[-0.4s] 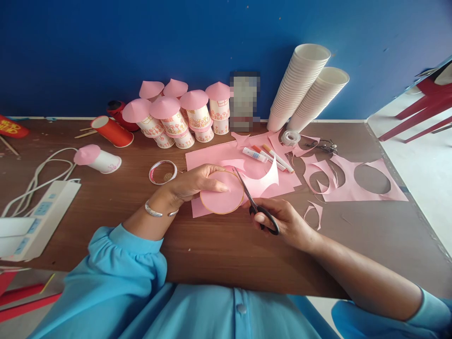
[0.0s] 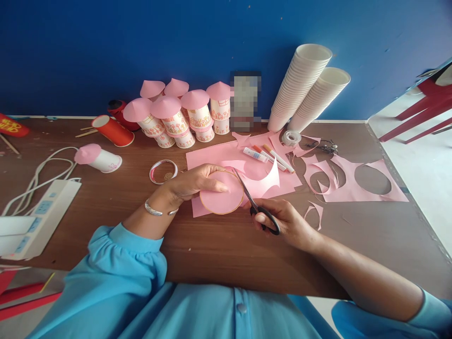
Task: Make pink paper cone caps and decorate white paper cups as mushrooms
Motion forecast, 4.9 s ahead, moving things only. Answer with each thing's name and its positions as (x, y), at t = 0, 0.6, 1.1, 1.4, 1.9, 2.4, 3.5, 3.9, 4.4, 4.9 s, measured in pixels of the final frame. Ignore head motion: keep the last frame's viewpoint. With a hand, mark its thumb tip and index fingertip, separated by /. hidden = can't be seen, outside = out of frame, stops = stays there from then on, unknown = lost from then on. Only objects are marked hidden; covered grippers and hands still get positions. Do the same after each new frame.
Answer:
large pink paper offcut with curved edges: (263, 184) (264, 185) (261, 188) (261, 190) (258, 192) (255, 193) (250, 196) stops
left hand: (232, 191)/(236, 189) (229, 191)/(233, 189) (227, 188)/(230, 186) (227, 188)/(234, 184) (226, 186)/(236, 181) (225, 184)/(235, 179) (227, 182)/(231, 184) (229, 187)/(237, 185) stops
right hand: (252, 214)/(252, 222) (251, 216)/(256, 225) (252, 215)/(246, 220) (253, 215)/(245, 220) (254, 215)/(243, 217) (254, 213)/(242, 216) (251, 217)/(242, 216) (249, 219)/(249, 220) (249, 218)/(255, 226) (249, 216)/(246, 220)

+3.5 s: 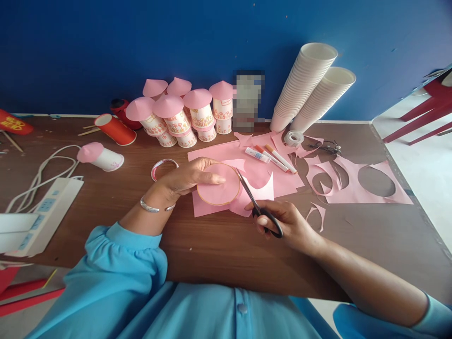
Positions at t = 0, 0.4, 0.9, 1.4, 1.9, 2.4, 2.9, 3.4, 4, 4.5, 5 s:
black-handled scissors: (256, 207) (256, 207) (255, 207) (255, 207) (255, 207) (259, 202) (268, 182) (280, 183) (447, 167) (338, 196) (323, 165)
pink paper circle: (218, 185) (221, 188) (222, 190) (221, 190) (220, 191) (218, 190) (213, 160) (198, 164) (193, 163) (203, 171) (211, 173)
large pink paper offcut with curved edges: (253, 196) (253, 198) (252, 199) (252, 199) (251, 200) (259, 183) (258, 193) (263, 194) (397, 163) (332, 189) (353, 198)
left hand: (229, 182)/(233, 184) (231, 187)/(239, 185) (232, 190)/(240, 186) (232, 189)/(238, 188) (231, 189)/(235, 189) (230, 188)/(233, 186) (218, 156)/(220, 153) (201, 159)/(201, 157) (196, 159)/(194, 154) (209, 168)/(206, 165) (219, 169)/(218, 161)
right hand: (253, 218)/(244, 216) (251, 219)/(251, 220) (251, 219)/(257, 226) (252, 216)/(248, 221) (253, 216)/(245, 218) (255, 210)/(250, 212) (270, 188)/(267, 178) (278, 189)/(277, 178) outside/(439, 157) (341, 196)/(338, 187) (321, 176)/(321, 163)

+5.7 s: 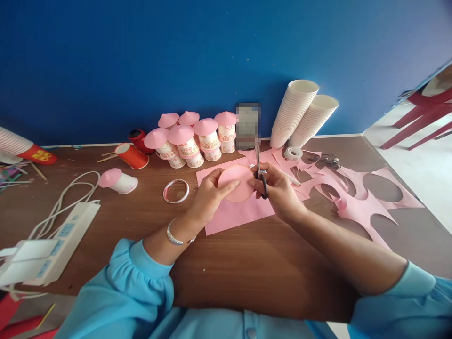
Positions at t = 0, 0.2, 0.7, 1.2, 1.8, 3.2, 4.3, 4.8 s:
black-handled scissors: (259, 172) (264, 167) (259, 175) (256, 179) (248, 183) (242, 191) stops
pink paper circle: (236, 183) (240, 172) (235, 183) (234, 187) (218, 178) stops
left hand: (241, 181)/(238, 172) (243, 187)/(236, 176) (232, 181)/(225, 185) (235, 182)/(233, 184) (221, 171)/(218, 172) (219, 168)/(218, 168) (219, 169)/(218, 169) (220, 168)/(216, 171)
right hand: (246, 182)/(251, 173) (251, 175)/(256, 169) (248, 183)/(251, 174) (243, 187)/(247, 181) (241, 188)/(239, 186) (237, 199)/(230, 195) stops

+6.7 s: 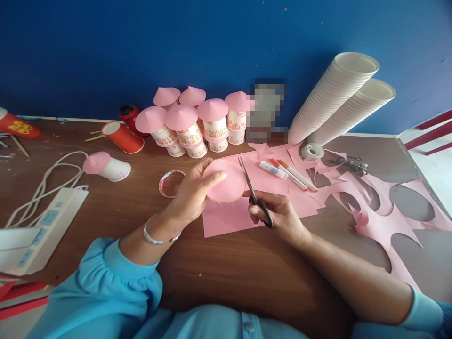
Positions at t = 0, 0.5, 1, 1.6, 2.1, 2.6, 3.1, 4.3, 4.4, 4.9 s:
black-handled scissors: (254, 196) (253, 196) (252, 195) (261, 188) (272, 179) (263, 188) stops
pink paper circle: (225, 180) (224, 180) (224, 180) (233, 186) (241, 191) (238, 208) (234, 188) (235, 182) (237, 186) (237, 189)
left hand: (229, 170)/(225, 171) (229, 171)/(225, 171) (229, 171)/(225, 172) (238, 177)/(232, 179) (242, 191)/(239, 185) (249, 206)/(247, 201) (243, 183)/(243, 178) (236, 178)/(231, 177) (238, 183)/(231, 183) (238, 186)/(232, 186)
right hand: (245, 208)/(238, 197) (246, 208)/(238, 197) (245, 207)/(238, 198) (248, 201)/(251, 185) (258, 190)/(260, 178) (251, 201)/(251, 185) (248, 201)/(252, 186) (250, 197)/(251, 185) (249, 200)/(253, 187) (249, 201)/(254, 188)

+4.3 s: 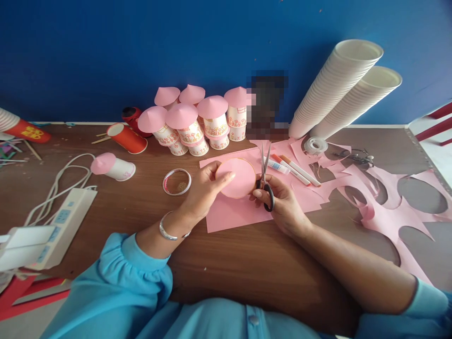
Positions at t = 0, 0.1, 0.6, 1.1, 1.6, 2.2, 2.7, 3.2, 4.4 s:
black-handled scissors: (263, 181) (264, 181) (264, 181) (266, 181) (267, 177) (270, 174) (277, 176) (272, 176) (253, 196)
pink paper circle: (236, 178) (238, 182) (239, 184) (240, 185) (234, 175) (243, 187) (248, 180) (235, 167) (227, 170)
left hand: (237, 173)/(232, 173) (239, 179)/(233, 179) (239, 181)/(234, 182) (238, 171)/(228, 182) (234, 168)/(227, 173) (234, 190)/(240, 197) (242, 179)/(242, 183) (231, 170)/(232, 169) (223, 170)/(226, 166)
right hand: (251, 192)/(253, 181) (250, 195)/(255, 182) (251, 196)/(256, 183) (253, 195)/(257, 182) (256, 184)/(259, 174) (263, 182)/(257, 174) (258, 185)/(266, 172) (260, 183)/(260, 173) (244, 213)/(240, 197)

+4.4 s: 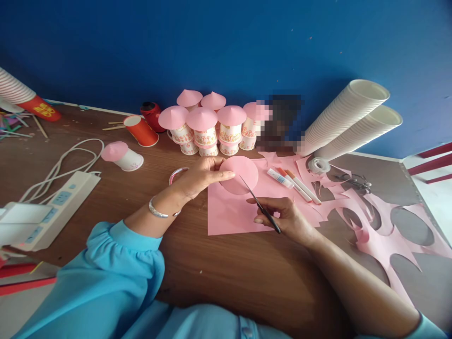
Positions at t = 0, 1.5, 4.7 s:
black-handled scissors: (258, 204) (258, 202) (337, 245)
pink paper circle: (239, 175) (235, 171) (258, 176)
left hand: (236, 174)/(238, 171) (233, 168)/(237, 167) (256, 185)/(255, 188)
right hand: (250, 219)/(245, 203) (250, 218)/(245, 204) (330, 212)/(329, 202)

